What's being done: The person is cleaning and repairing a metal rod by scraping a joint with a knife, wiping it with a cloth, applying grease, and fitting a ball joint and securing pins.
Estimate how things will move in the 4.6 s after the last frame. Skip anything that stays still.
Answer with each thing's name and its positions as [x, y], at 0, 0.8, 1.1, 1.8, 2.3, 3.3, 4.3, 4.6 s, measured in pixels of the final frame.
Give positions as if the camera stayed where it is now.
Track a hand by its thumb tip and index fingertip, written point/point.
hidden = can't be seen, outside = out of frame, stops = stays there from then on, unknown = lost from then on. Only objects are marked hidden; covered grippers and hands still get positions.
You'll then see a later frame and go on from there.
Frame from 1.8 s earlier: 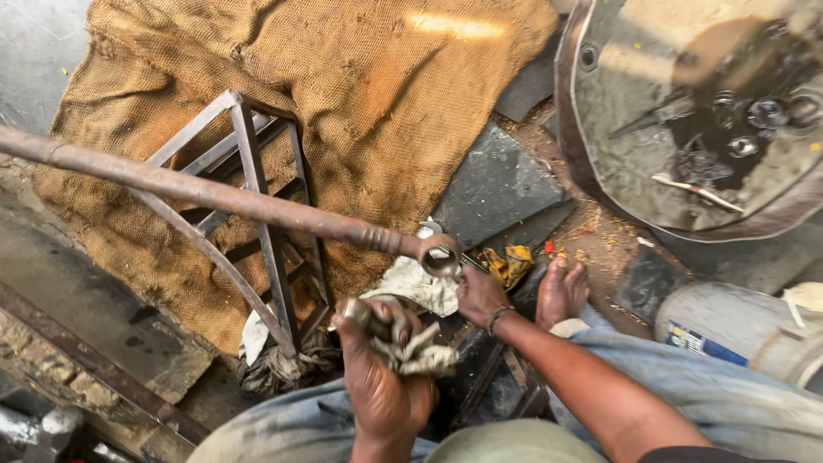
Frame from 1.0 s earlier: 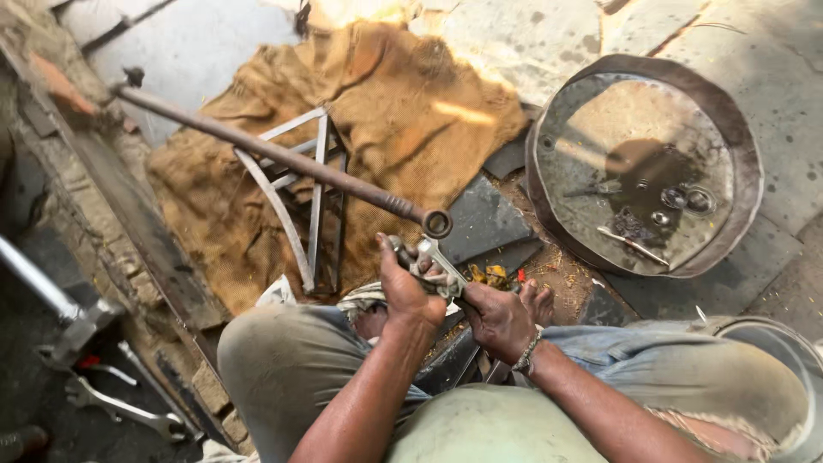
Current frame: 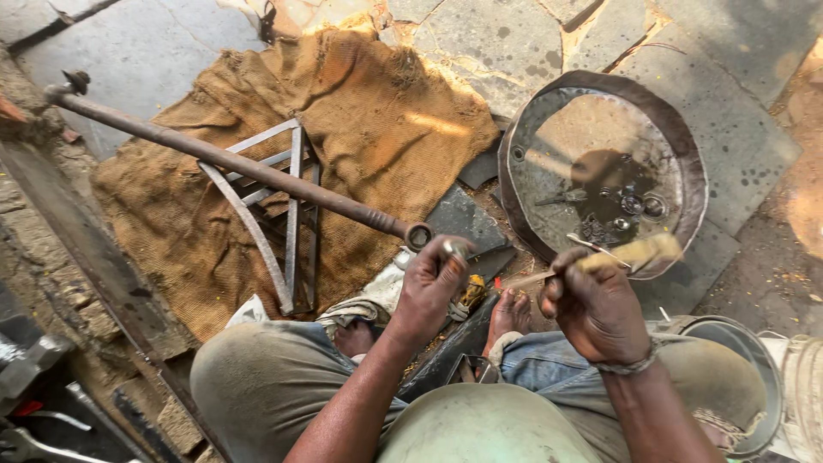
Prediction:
knife with yellow handle: [594, 264] [604, 268] [623, 259] [610, 269] [602, 284] [643, 282] [580, 276] [597, 290]
steel ball joint stud: [454, 253] [480, 280] [483, 307] [490, 306] [483, 289] [485, 306] [495, 342] [486, 316]
left hand: [464, 257]/[476, 253] [506, 304]/[499, 272] [492, 344]/[508, 311] [488, 325]/[506, 299] [501, 315]/[494, 278] [495, 337]/[504, 292] [495, 372]/[515, 334] [492, 347]/[500, 307]
right hand: [577, 275]/[562, 263] [557, 270]/[552, 261] [564, 285]/[559, 269] [551, 290]/[545, 282] [548, 290]/[538, 280] [578, 300]/[571, 286] [547, 320]/[532, 313] [560, 310]/[541, 303]

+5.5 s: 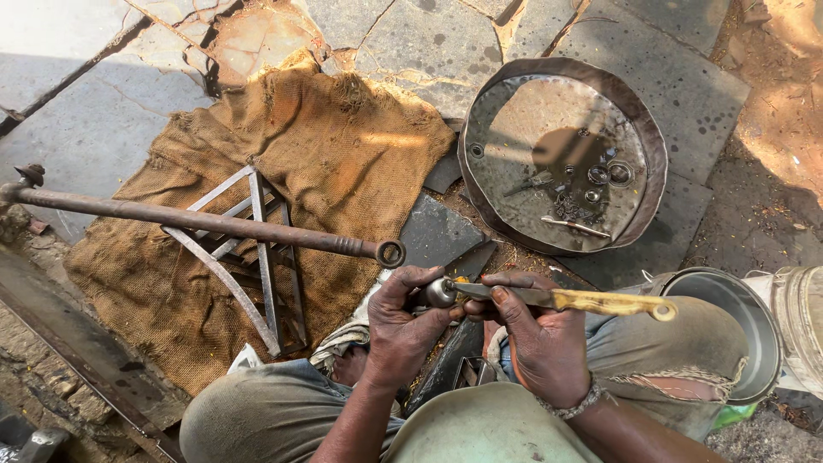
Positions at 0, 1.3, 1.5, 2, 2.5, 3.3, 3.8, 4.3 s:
knife with yellow handle: [561, 300] [545, 263] [534, 262] [560, 278] [562, 276] [553, 267] [613, 261] [564, 200]
steel ball joint stud: [438, 293] [458, 339] [461, 341] [449, 304] [445, 303] [451, 309] [425, 275] [393, 251]
left hand: [454, 311]/[441, 279] [456, 367]/[477, 323] [464, 371]/[481, 327] [462, 331]/[455, 287] [458, 331]/[451, 287] [466, 336]/[464, 292] [446, 288]/[430, 264] [412, 258]/[401, 244]
right hand: [500, 295]/[490, 283] [510, 313]/[496, 301] [508, 305]/[495, 298] [525, 287]/[506, 281] [513, 292]/[501, 280] [521, 286]/[501, 284] [559, 250]/[558, 238] [541, 204]/[534, 203]

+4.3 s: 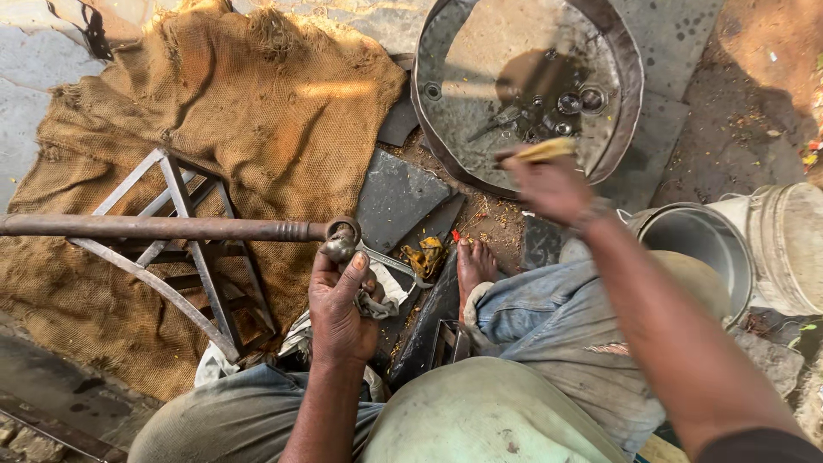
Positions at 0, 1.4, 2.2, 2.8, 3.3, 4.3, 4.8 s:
knife with yellow handle: [534, 154] [505, 251] [508, 263] hidden hidden [468, 246] [410, 239]
steel ball joint stud: [339, 251] [366, 235] [363, 240] [363, 239] [370, 238] [361, 222] [316, 208]
small greasy grey rag: [373, 304] [384, 272] [379, 274] [379, 274] [383, 273] [375, 262] [368, 236]
left hand: [362, 257]/[349, 239] [380, 244]/[373, 231] [377, 247]/[370, 234] [378, 245]/[372, 234] [380, 244]/[375, 233] [368, 226]/[367, 218] [312, 207]/[322, 196]
right hand: [508, 162]/[500, 159] [511, 239]/[527, 232] [512, 245]/[518, 244] [496, 234]/[501, 227] [475, 226]/[473, 213] [464, 230]/[463, 230] [394, 245]/[392, 231]

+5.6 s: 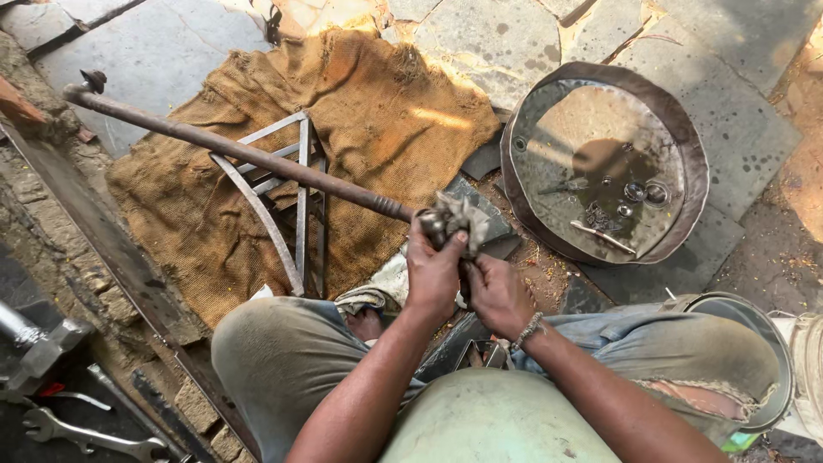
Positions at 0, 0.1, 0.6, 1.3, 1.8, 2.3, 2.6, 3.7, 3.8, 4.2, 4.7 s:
knife with yellow handle: [465, 277] [463, 272] [504, 267] [480, 288] [515, 262] [556, 241] [555, 238] [553, 229] [553, 228] [549, 244] [545, 261]
steel ball joint stud: [432, 225] [421, 221] [441, 231] [414, 222] [437, 218] [482, 241] [492, 265] [485, 255] [481, 250] [484, 244] [496, 245]
small greasy grey rag: [462, 221] [452, 219] [468, 238] [442, 222] [465, 226] [539, 230] [506, 249] [522, 216] [525, 219] [499, 230] [525, 249]
left hand: [460, 236]/[444, 215] [453, 223]/[439, 213] [462, 246]/[457, 234] [440, 217]/[428, 209] [461, 229]/[457, 224] [496, 266]/[494, 237] [501, 285]/[503, 272] [501, 266]/[501, 253] [501, 261]/[500, 249] [498, 264]/[496, 245] [504, 265]/[494, 228]
right hand: [466, 260]/[465, 273] [462, 267]/[462, 282] [507, 269]/[502, 242] [478, 289]/[485, 264] [527, 272]/[516, 245] [542, 230]/[534, 224] [501, 259]/[495, 248] [517, 213]/[515, 220] [526, 228]/[520, 227] [490, 241]/[496, 237] [533, 234]/[519, 250]

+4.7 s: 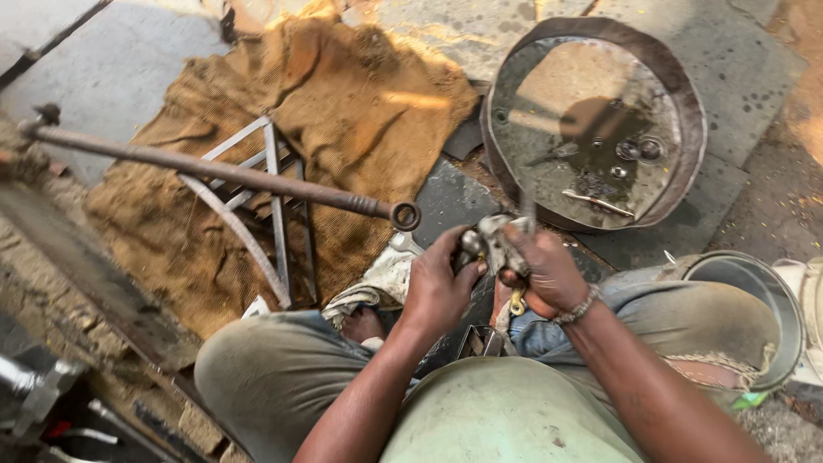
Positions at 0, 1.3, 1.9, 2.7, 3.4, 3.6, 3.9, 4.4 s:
knife with yellow handle: [523, 253] [559, 246] [545, 258] [526, 273] [508, 255] [515, 254] [526, 252] [543, 249]
steel ball joint stud: [468, 244] [477, 239] [470, 251] [462, 261] [468, 244] [468, 241] [455, 236] [438, 230]
small greasy grey rag: [502, 243] [544, 217] [488, 249] [500, 252] [490, 239] [486, 241] [464, 245] [522, 240]
left hand: [479, 265]/[464, 227] [466, 250]/[460, 227] [461, 242]/[461, 240] [453, 246]/[458, 235] [457, 235]/[468, 224] [464, 235]/[473, 225] [447, 233]/[436, 235] [417, 213]/[416, 209]
right hand: [508, 226]/[497, 244] [543, 209]/[535, 208] [484, 261]/[480, 259] [504, 267]/[496, 262] [471, 260]/[474, 235] [470, 264]/[472, 239] [460, 247]/[473, 244] [507, 252]/[511, 240]

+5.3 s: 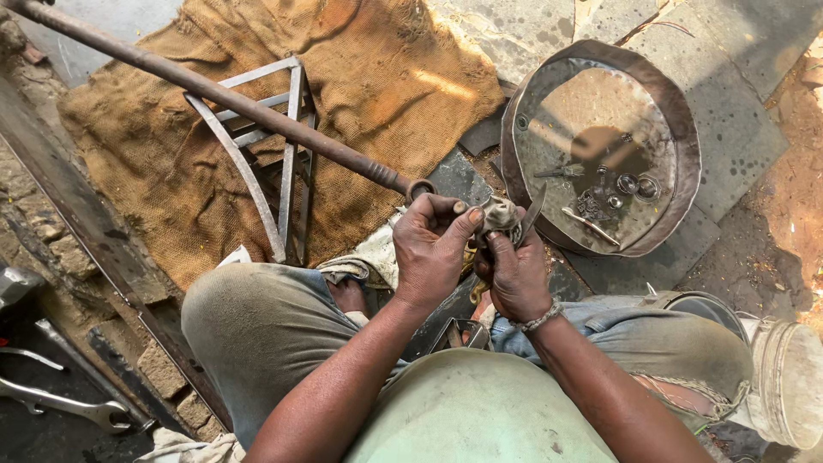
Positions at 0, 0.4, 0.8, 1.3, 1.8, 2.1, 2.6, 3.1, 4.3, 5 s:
knife with yellow handle: [511, 244] [508, 238] [501, 244] [526, 249] [520, 248] [506, 249] [517, 251] [510, 252] [560, 233] [550, 232]
steel ball joint stud: [473, 221] [476, 221] [478, 237] [492, 233] [483, 232] [483, 250] [488, 239] [493, 248] [484, 244] [504, 235]
small greasy grey rag: [499, 217] [505, 210] [493, 210] [521, 216] [508, 221] [500, 223] [510, 219] [508, 224] [545, 210] [525, 210]
left hand: [476, 212]/[462, 212] [477, 218]/[467, 213] [478, 226]/[482, 220] [477, 222]/[490, 206] [487, 225]/[480, 211] [492, 240]/[504, 224] [479, 222]/[474, 208] [482, 229]/[493, 211] [500, 258]/[499, 209] [497, 228]/[490, 226]
right hand: [487, 229]/[490, 215] [496, 217]/[490, 216] [487, 222]/[478, 229] [523, 224]/[502, 224] [498, 227]/[492, 227] [497, 226]/[474, 225] [511, 234]/[493, 230] [500, 230]/[490, 236] [542, 222]/[529, 229] [520, 222]/[516, 222]

